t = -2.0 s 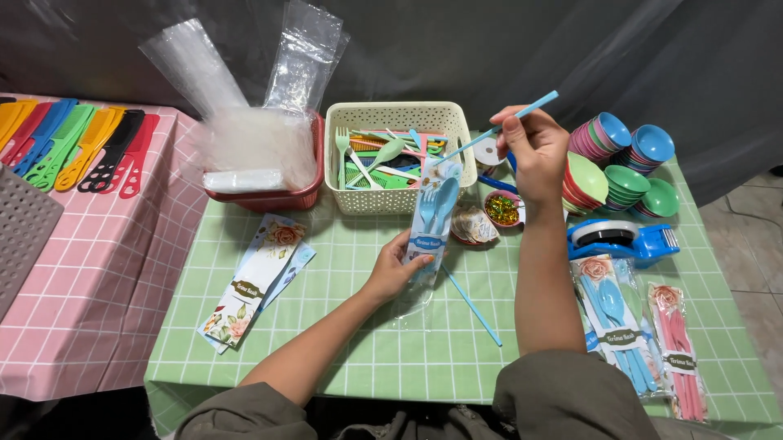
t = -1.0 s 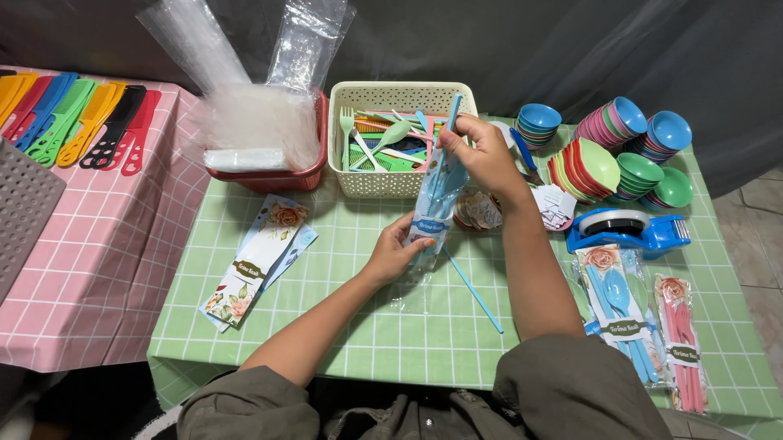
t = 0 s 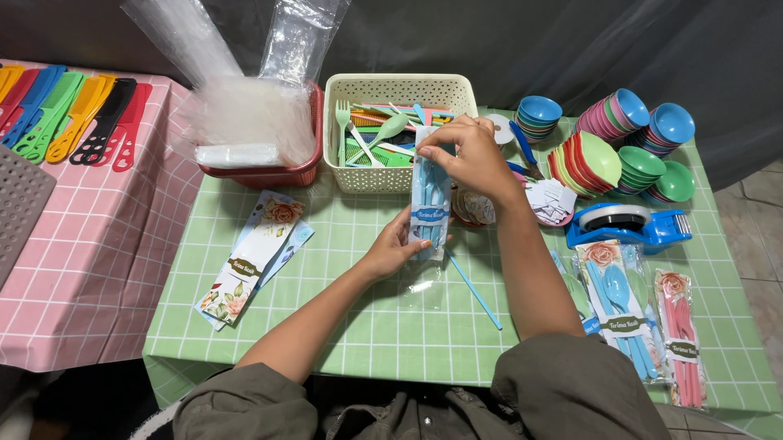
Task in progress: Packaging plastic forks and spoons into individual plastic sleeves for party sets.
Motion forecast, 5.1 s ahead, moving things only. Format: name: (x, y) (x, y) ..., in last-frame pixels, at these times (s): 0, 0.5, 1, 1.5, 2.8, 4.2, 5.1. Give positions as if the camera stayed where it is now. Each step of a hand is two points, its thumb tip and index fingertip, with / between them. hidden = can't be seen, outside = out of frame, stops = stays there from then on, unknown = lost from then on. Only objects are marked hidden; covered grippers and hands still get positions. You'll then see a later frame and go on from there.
blue plastic chopstick: (425, 193) (407, 189) (411, 192) (416, 194) hidden hidden hidden
blue plastic chopstick: (472, 287) (472, 287) (468, 287) (501, 186) (440, 136) (427, 190) hidden
left hand: (437, 248)/(430, 200) (423, 236)/(412, 195) (423, 237)/(415, 196) (424, 231)/(422, 201) (428, 234)/(431, 205) (430, 231)/(430, 201) (426, 228)/(426, 196)
right hand: (421, 150)/(419, 152) (453, 224)/(459, 226) (474, 304)/(482, 292) (505, 216)/(489, 208) (441, 97)/(438, 121) (427, 133)/(424, 135) (432, 142)/(425, 137)

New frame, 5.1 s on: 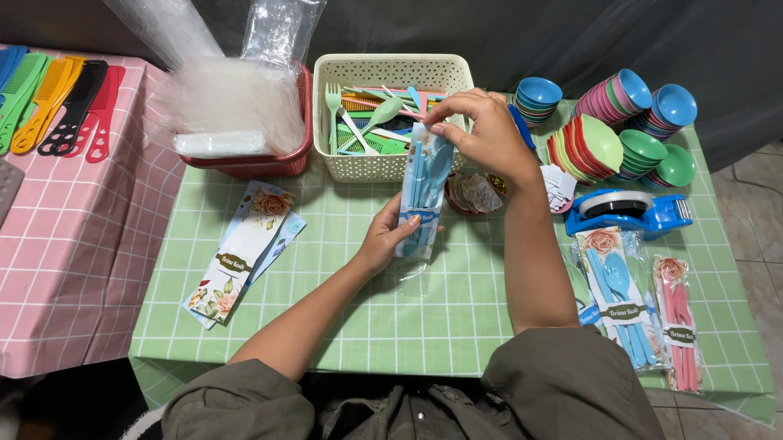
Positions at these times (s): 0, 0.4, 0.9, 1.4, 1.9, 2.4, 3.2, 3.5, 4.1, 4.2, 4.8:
clear sleeve with blue cutlery and card: (423, 193) (423, 197) (419, 196) (422, 182) (424, 184) (422, 186) (427, 182) (424, 182) (452, 168) (461, 167) (434, 148)
right hand: (431, 128)/(424, 122) (422, 129)/(420, 131) (437, 151)/(433, 137) (436, 133)/(448, 132) (437, 133)/(437, 115) (446, 114)/(444, 113) (442, 129)/(448, 124) (439, 128)/(435, 114) (470, 92)/(459, 101) (467, 92)/(456, 101) (474, 73)/(463, 77)

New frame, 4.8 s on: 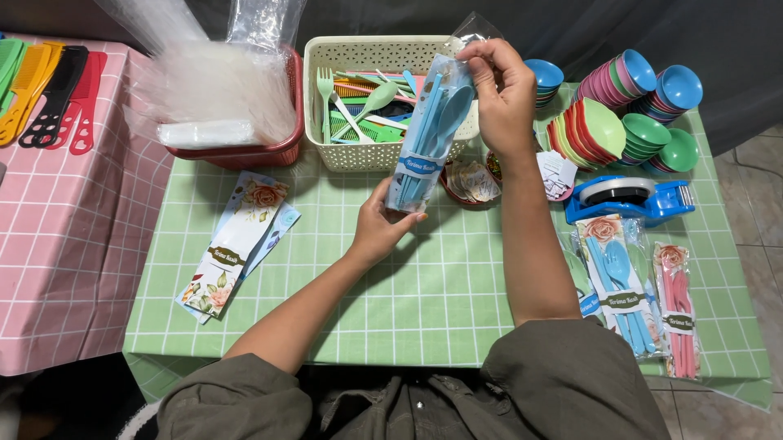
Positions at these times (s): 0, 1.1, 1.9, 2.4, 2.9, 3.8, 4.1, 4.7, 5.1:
clear sleeve with blue cutlery and card: (429, 134) (434, 134) (430, 131) (438, 131) (437, 129) (424, 125) (424, 130) (396, 177) (417, 196)
left hand: (425, 217)/(407, 178) (423, 217)/(409, 172) (407, 201)/(409, 174) (406, 198)/(411, 177) (408, 199)/(412, 179) (407, 197)/(411, 180) (404, 195)/(405, 180) (388, 182)/(381, 174) (405, 196)/(403, 186)
right hand: (472, 53)/(460, 58) (468, 72)/(467, 57) (433, 85)/(457, 34) (451, 78)/(459, 53) (447, 82)/(457, 47) (443, 75)/(438, 57) (434, 82)/(436, 59) (385, 141)/(387, 121) (415, 173)/(428, 139)

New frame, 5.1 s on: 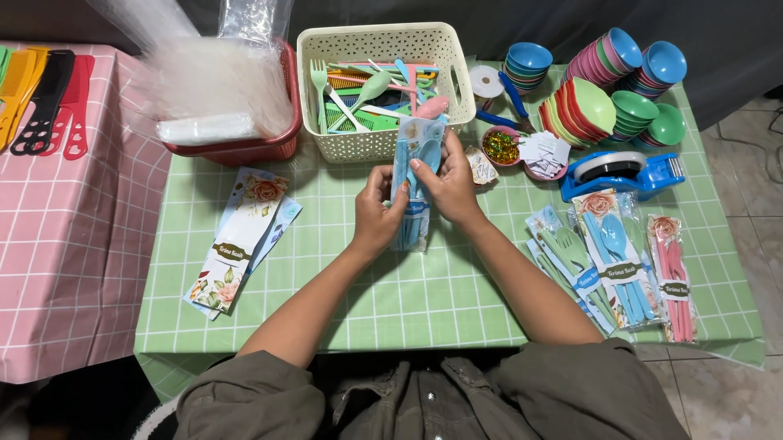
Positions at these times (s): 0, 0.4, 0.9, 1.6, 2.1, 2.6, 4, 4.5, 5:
clear sleeve with blue cutlery and card: (416, 182) (421, 186) (427, 189) (420, 186) (417, 183) (421, 176) (414, 167) (418, 167) (426, 168)
left hand: (404, 184)/(401, 174) (408, 187)/(405, 177) (414, 194)/(412, 182) (409, 187)/(410, 177) (400, 183)/(398, 161) (403, 191)/(409, 177) (398, 183)/(394, 161) (399, 187)/(398, 160) (407, 188)/(408, 157)
right hand: (413, 159)/(423, 125) (460, 133)/(497, 89) (476, 102)/(461, 142) (432, 173)/(430, 160) (427, 169)/(426, 158) (437, 173)/(437, 154) (427, 168)/(419, 159) (419, 165)/(422, 157) (427, 174)/(426, 163)

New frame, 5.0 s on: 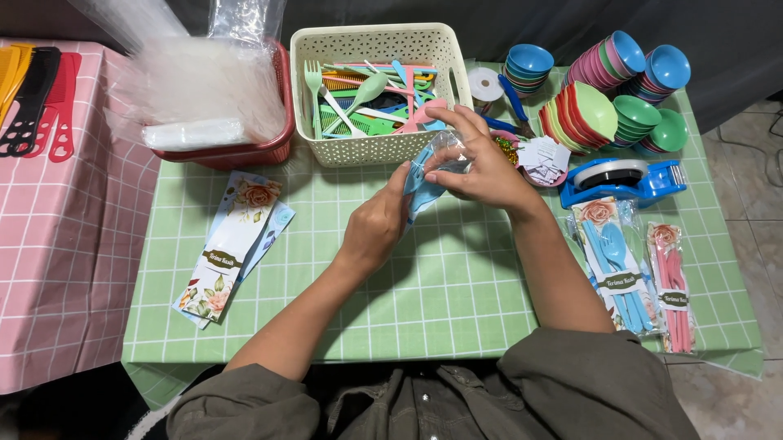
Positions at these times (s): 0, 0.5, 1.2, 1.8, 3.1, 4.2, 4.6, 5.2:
clear sleeve with blue cutlery and card: (426, 176) (425, 189) (428, 189) (437, 195) (377, 187) (398, 194) (409, 203) (414, 229)
left hand: (406, 197)/(407, 165) (416, 200)/(408, 163) (416, 202)/(399, 158) (427, 209)/(431, 191) (343, 162)/(357, 141) (338, 153)/(361, 139) (387, 176)/(391, 169) (412, 195)/(410, 165)
right hand: (426, 183)/(425, 171) (429, 183)/(424, 175) (438, 174)/(441, 152) (471, 124)/(481, 119) (424, 217)/(415, 197) (427, 218)/(433, 207) (426, 196)/(424, 187) (443, 138)/(432, 145)

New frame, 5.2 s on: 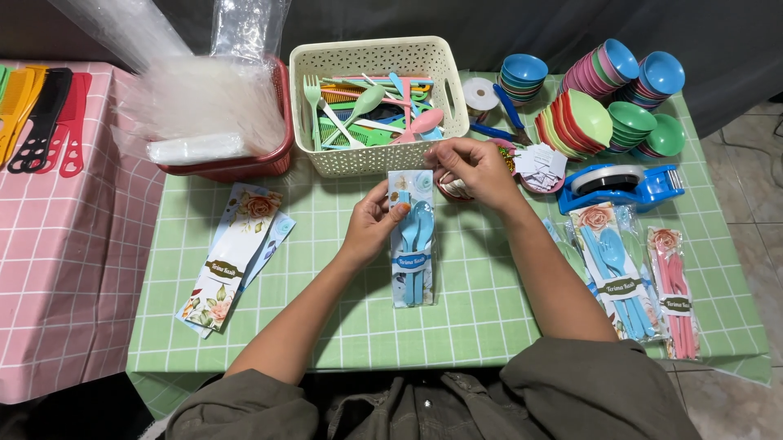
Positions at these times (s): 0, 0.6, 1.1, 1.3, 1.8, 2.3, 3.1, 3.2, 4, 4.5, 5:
clear sleeve with blue cutlery and card: (411, 237) (411, 243) (419, 256) (421, 262) (426, 263) (425, 261) (425, 262) (424, 261) (427, 264) (428, 263) (441, 267)
left hand: (408, 203)/(407, 174) (390, 190)/(393, 184) (390, 194)/(402, 183) (395, 198)/(408, 185) (410, 184)/(437, 177) (409, 189)/(423, 185) (405, 198)/(414, 195) (405, 196)/(415, 186) (404, 199)/(415, 195) (405, 201)/(415, 192) (410, 205)/(420, 202)
right hand: (437, 148)/(427, 154) (422, 165)/(419, 164) (429, 194)/(426, 178) (429, 200)/(426, 186) (445, 198)/(435, 185) (444, 190)/(436, 183) (441, 199)/(435, 196) stops

